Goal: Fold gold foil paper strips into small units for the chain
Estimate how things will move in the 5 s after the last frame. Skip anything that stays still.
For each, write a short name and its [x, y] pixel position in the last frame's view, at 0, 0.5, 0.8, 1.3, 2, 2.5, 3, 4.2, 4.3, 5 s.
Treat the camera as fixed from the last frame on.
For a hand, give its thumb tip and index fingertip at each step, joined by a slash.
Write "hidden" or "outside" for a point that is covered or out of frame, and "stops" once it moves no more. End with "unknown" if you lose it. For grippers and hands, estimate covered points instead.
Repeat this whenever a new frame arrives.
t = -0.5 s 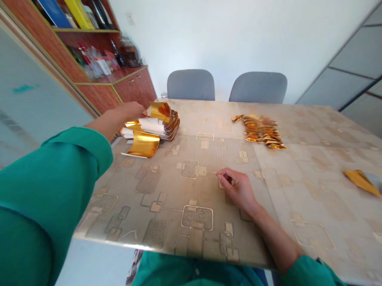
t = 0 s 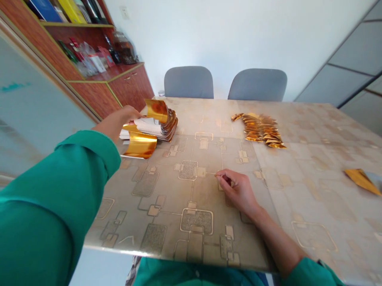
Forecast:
gold foil paper sheet with white back: [156, 109] [152, 107] [148, 108] [210, 160] [220, 206] [224, 199] [217, 184] [214, 183] [214, 183] [218, 183]
left hand: [153, 105]/[151, 103] [150, 108]/[145, 109] [140, 103]/[132, 106] [203, 161]/[201, 161] [209, 199]/[214, 198] [213, 199]/[214, 200] [209, 190]/[209, 192] [215, 210]/[220, 193] [216, 209]/[219, 191] [209, 194]/[206, 192]
right hand: [217, 177]/[217, 183] [217, 177]/[215, 183] [217, 178]/[216, 184] [237, 165]/[232, 157] [228, 184]/[224, 185] [232, 178]/[228, 169] [236, 182]/[225, 173] [219, 181]/[219, 176] [218, 180]/[219, 176] [225, 177]/[224, 174]

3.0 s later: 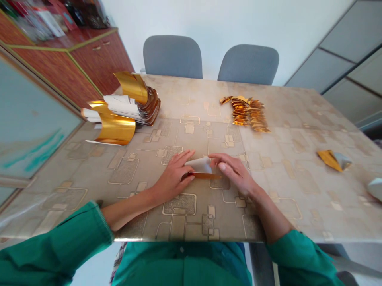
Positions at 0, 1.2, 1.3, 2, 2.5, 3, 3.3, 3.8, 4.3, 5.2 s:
left hand: [193, 174]/[194, 176] [199, 192]/[204, 176] [200, 192]/[204, 174] [193, 179]/[190, 177] [194, 179]/[189, 183] [193, 182]/[184, 180] [203, 196]/[206, 173] [204, 206]/[207, 176] [203, 207]/[209, 178] [202, 203]/[208, 178]
right hand: [219, 165]/[209, 157] [203, 165]/[205, 161] [203, 164]/[205, 160] [209, 161]/[209, 158] [206, 162]/[207, 154] [206, 161]/[207, 152] [206, 161]/[206, 151] [208, 160]/[206, 152] [207, 160]/[206, 152] [214, 185]/[209, 178]

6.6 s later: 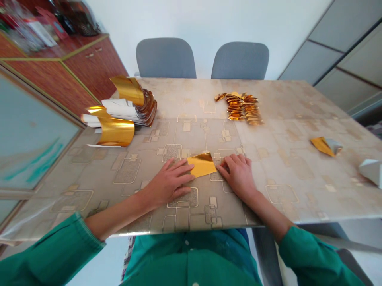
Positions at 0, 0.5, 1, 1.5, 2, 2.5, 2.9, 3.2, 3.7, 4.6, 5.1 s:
left hand: [191, 189]/[194, 179] [199, 171]/[196, 172] [201, 174]/[200, 172] [200, 168]/[199, 165] [199, 159]/[199, 150] [198, 158]/[198, 147] [210, 181]/[211, 160] [210, 190]/[210, 164] [211, 190]/[209, 165] [207, 187]/[208, 164] [194, 184]/[198, 164]
right hand: [220, 166]/[224, 168] [209, 160]/[207, 153] [208, 164]/[206, 167] [210, 167]/[207, 169] [211, 160]/[213, 163] [212, 158]/[214, 161] [211, 157]/[215, 162] [212, 157]/[215, 161] [213, 157]/[215, 160] [217, 172]/[209, 165] [214, 170]/[208, 166]

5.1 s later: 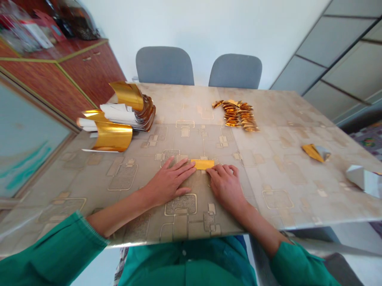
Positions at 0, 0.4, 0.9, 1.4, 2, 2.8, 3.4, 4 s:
left hand: [192, 190]/[196, 170] [194, 189]/[196, 170] [195, 191]/[198, 171] [200, 186]/[204, 168] [190, 171]/[193, 161] [196, 171]/[195, 171] [198, 175]/[195, 174] [196, 170]/[192, 169]
right hand: [211, 176]/[206, 172] [213, 179]/[212, 175] [206, 171]/[205, 161] [206, 164]/[210, 164] [212, 162]/[212, 161] [213, 169]/[213, 173] [210, 172]/[210, 173] [211, 168]/[211, 171]

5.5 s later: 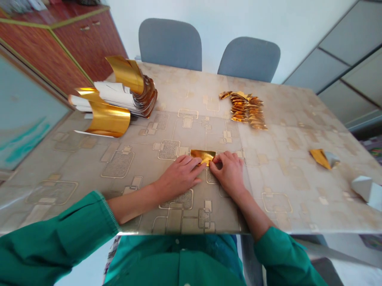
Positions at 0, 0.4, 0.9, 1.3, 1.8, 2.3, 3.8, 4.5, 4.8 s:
left hand: [200, 180]/[205, 167] [198, 185]/[204, 168] [194, 182]/[200, 167] [193, 182]/[196, 166] [193, 184]/[196, 167] [192, 182]/[196, 167] [196, 164]/[198, 161] [196, 174]/[197, 171] [194, 170]/[193, 171]
right hand: [213, 161]/[214, 165] [216, 165]/[209, 160] [214, 175]/[208, 168] [207, 169]/[206, 166] [207, 174]/[209, 163] [208, 178]/[209, 168] [217, 154]/[215, 157] [212, 157]/[213, 160] [212, 160]/[213, 164]

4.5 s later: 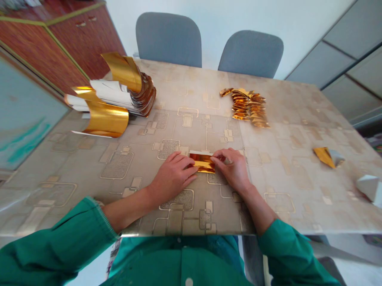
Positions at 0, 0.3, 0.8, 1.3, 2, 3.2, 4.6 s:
gold foil paper sheet with white back: [202, 162] [202, 162] [201, 162] [202, 166] [202, 168] [204, 172] [205, 174]
left hand: [196, 174]/[197, 171] [195, 170]/[194, 171] [191, 173]/[192, 175] [196, 175]/[198, 172] [194, 174]/[197, 172] [194, 174]/[196, 170] [194, 195]/[200, 176]
right hand: [212, 156]/[214, 160] [213, 160]/[214, 164] [203, 170]/[203, 171] [212, 171]/[202, 170] [226, 175]/[213, 169] [207, 162]/[207, 166] [210, 169]/[206, 161]

